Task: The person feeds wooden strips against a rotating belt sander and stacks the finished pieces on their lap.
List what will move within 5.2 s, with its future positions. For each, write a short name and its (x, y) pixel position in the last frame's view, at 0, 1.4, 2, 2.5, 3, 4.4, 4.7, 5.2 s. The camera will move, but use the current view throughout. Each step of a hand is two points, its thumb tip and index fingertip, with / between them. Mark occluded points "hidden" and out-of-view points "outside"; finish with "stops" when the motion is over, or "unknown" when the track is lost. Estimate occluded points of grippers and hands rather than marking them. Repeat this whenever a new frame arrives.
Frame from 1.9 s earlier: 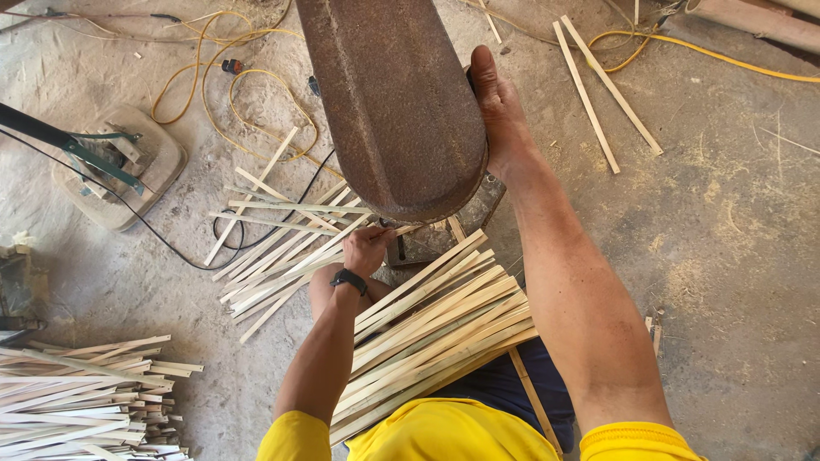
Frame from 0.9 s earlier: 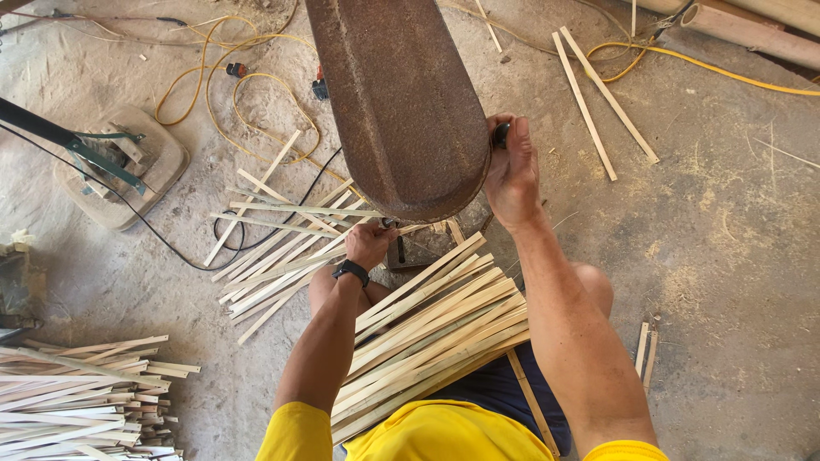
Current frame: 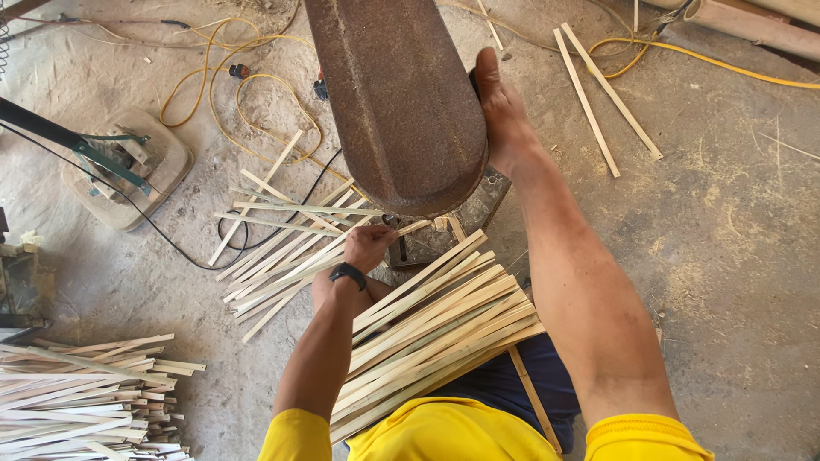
machine lever with black knob: (475, 79) (483, 80) (492, 95) (501, 131) (513, 165) (480, 76) (478, 79) (483, 87)
thin wooden strip: hidden hidden hidden hidden hidden (376, 263) (332, 262) (330, 258)
left hand: (395, 233)/(390, 230) (395, 239)/(395, 229) (393, 237)/(394, 228) (405, 231)/(399, 230) (407, 230)/(402, 233) (405, 243)/(411, 239) (392, 236)/(390, 233) (397, 232)/(391, 232)
right hand: (492, 56)/(465, 76) (495, 70)/(480, 82) (508, 84)/(465, 106) (520, 127)/(485, 134) (532, 161)/(502, 161) (495, 67)/(456, 80) (490, 68)/(451, 87) (503, 71)/(466, 94)

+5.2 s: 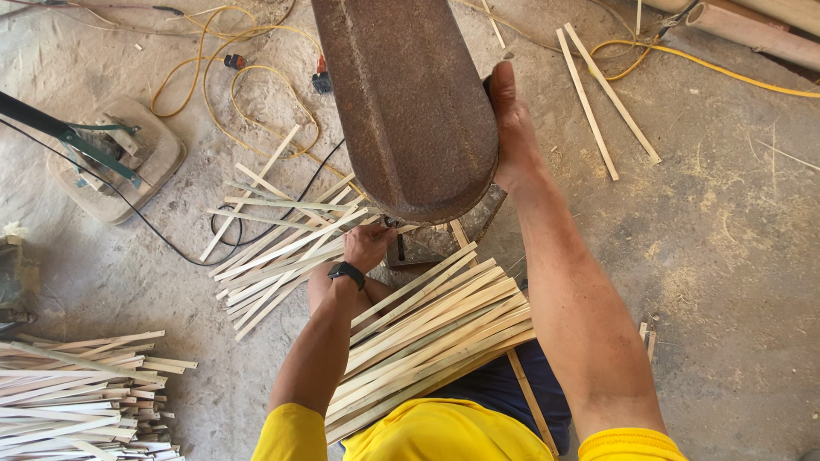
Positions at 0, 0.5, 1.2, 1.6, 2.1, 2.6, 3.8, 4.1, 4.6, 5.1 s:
machine lever with black knob: (488, 87) (509, 136) (518, 160) (492, 95) hidden hidden hidden hidden hidden hidden
bundle of wooden strips: (429, 339) (429, 339) (429, 339) (429, 339) (429, 339) (417, 323) (421, 332) stops
thin wooden strip: hidden hidden hidden hidden hidden hidden (384, 274) (366, 257) (341, 256) (334, 255)
left hand: (394, 231)/(389, 231) (394, 231)/(389, 229) (396, 229)/(387, 229) (396, 228)/(386, 227) (388, 238)/(353, 196) (418, 325)/(417, 299) (405, 263)/(409, 258) (391, 248)/(391, 242) (397, 236)/(395, 233) (399, 231)/(385, 238)
right hand: (509, 72)/(470, 94) (530, 135)/(492, 138) (537, 156)/(499, 157) (516, 83)/(481, 124) (480, 48)/(444, 65) (478, 56)/(458, 59) (478, 63)/(447, 71) (481, 63)/(451, 78) (478, 64)/(467, 75) (481, 68)/(461, 89)

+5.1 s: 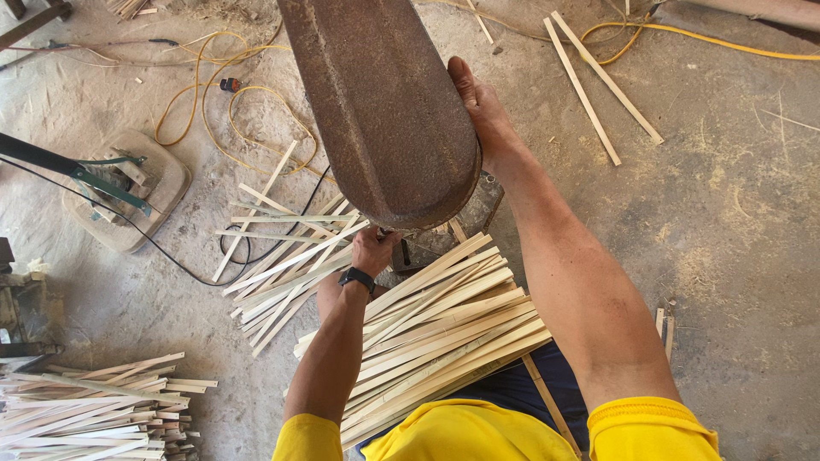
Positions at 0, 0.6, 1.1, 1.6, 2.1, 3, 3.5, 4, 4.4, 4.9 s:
machine lever with black knob: hidden (494, 117) (509, 145) (522, 168) (509, 140) (485, 87) (479, 91) (480, 91) (489, 105) (500, 133)
thin wooden strip: hidden hidden hidden hidden hidden (390, 269) (334, 265) stops
left hand: (398, 235)/(385, 243) (398, 233)/(391, 225) (400, 234)/(400, 234) (401, 235)/(401, 235) (401, 234)/(398, 236) (422, 250)/(422, 248) (398, 238)/(395, 234) stops
right hand: (459, 67)/(444, 89) (501, 120)/(476, 116) (526, 136)/(499, 141) (535, 159)/(517, 171) (494, 72)/(453, 84) (500, 78)/(468, 93) (497, 83)/(464, 100) (496, 83)/(464, 100) (503, 100)/(476, 120) (519, 126)/(490, 126)

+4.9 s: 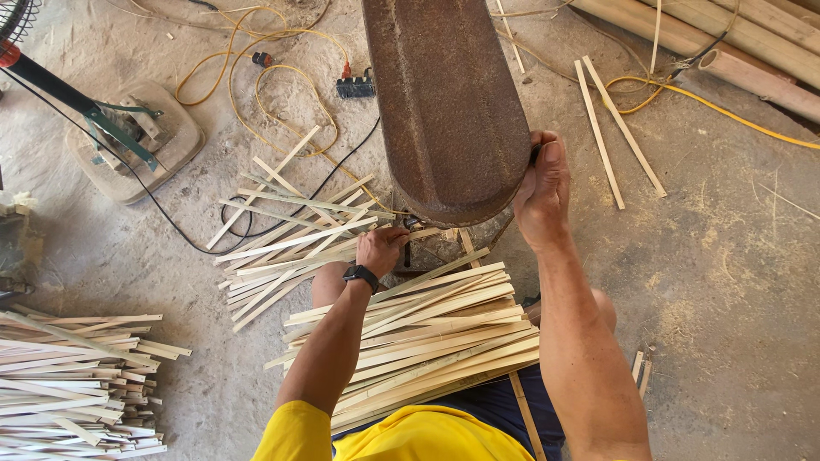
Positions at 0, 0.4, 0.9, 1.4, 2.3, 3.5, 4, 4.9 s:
machine lever with black knob: (533, 154) (536, 170) (533, 149) (518, 110) (516, 111) (539, 174) (530, 132) (519, 97)
thin wooden strip: (340, 252) (339, 254) (338, 254) (315, 253) hidden hidden hidden hidden
left hand: (405, 236)/(406, 232) (406, 236)/(406, 235) (406, 238)/(405, 236) (379, 235)/(377, 227) (403, 238)/(400, 236) (406, 236)/(403, 236) (408, 238)/(405, 238) (425, 255)/(430, 251)
right hand: (553, 151)/(524, 145) (556, 170)/(531, 161) (549, 145)/(523, 160) (536, 104)/(495, 114) (536, 109)/(489, 117) (556, 170)/(534, 158) (554, 126)/(520, 127) (536, 87)/(489, 95)

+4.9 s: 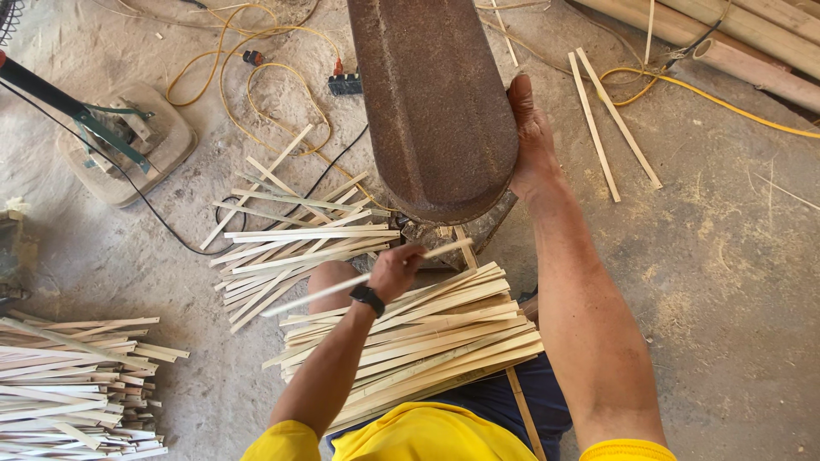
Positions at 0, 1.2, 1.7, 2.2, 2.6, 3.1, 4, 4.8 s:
machine lever with black knob: (509, 95) (521, 151) (527, 164) (507, 90) (507, 92) (508, 91) (504, 94) (506, 99)
thin wooden strip: (366, 278) (333, 255) (332, 256) (329, 256) (314, 252) hidden hidden hidden
thin wooden strip: hidden hidden hidden hidden hidden (388, 294) (325, 252) (317, 249)
left hand: (420, 254)/(425, 250) (405, 239)/(401, 234) (406, 238)/(400, 238) (396, 235)/(396, 234) (381, 235)/(380, 234) (445, 281)/(446, 280) (408, 238)/(399, 234) (406, 229)/(393, 226)
right hand: (525, 84)/(479, 93) (540, 144)/(505, 141) (539, 162)/(517, 156) (519, 79)/(475, 93) (520, 82)/(471, 94) (522, 83)/(473, 96) (517, 88)/(464, 101) (519, 92)/(471, 103)

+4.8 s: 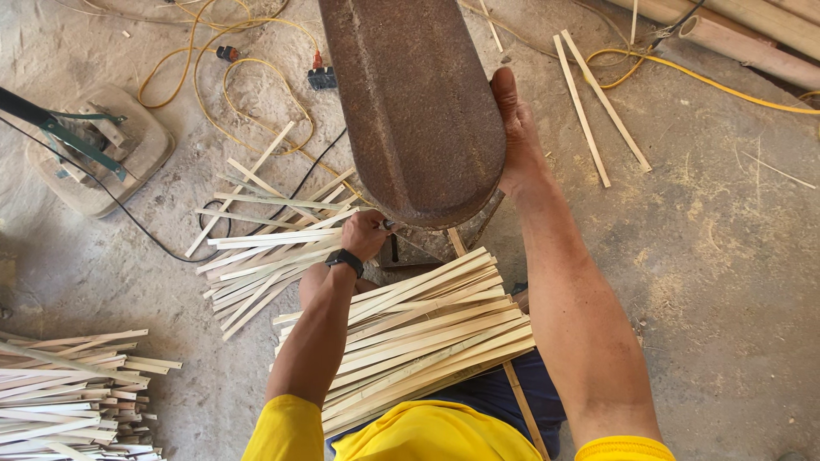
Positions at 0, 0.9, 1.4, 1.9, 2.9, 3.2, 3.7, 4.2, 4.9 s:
machine lever with black knob: (492, 87) (508, 122) (510, 148) (515, 163) (487, 81) (492, 85) (495, 86) (495, 88) (491, 94)
thin wooden strip: hidden hidden hidden hidden (377, 285) (367, 284) (370, 286) (342, 260) (315, 254)
left hand: (398, 223)/(384, 220) (402, 224)/(386, 224) (401, 226)/(383, 227) (400, 226)/(382, 231) (434, 265)/(431, 263) (421, 261)/(416, 262) (427, 266)/(423, 261) (402, 244)/(404, 238) (392, 232)/(386, 228)
right hand: (505, 79)/(456, 93) (523, 119)/(481, 133) (530, 146)/(493, 144) (534, 160)/(499, 151) (507, 72)/(473, 75) (512, 80)/(467, 80) (510, 78)/(463, 91) (515, 80)/(465, 90) (508, 91)/(461, 93)

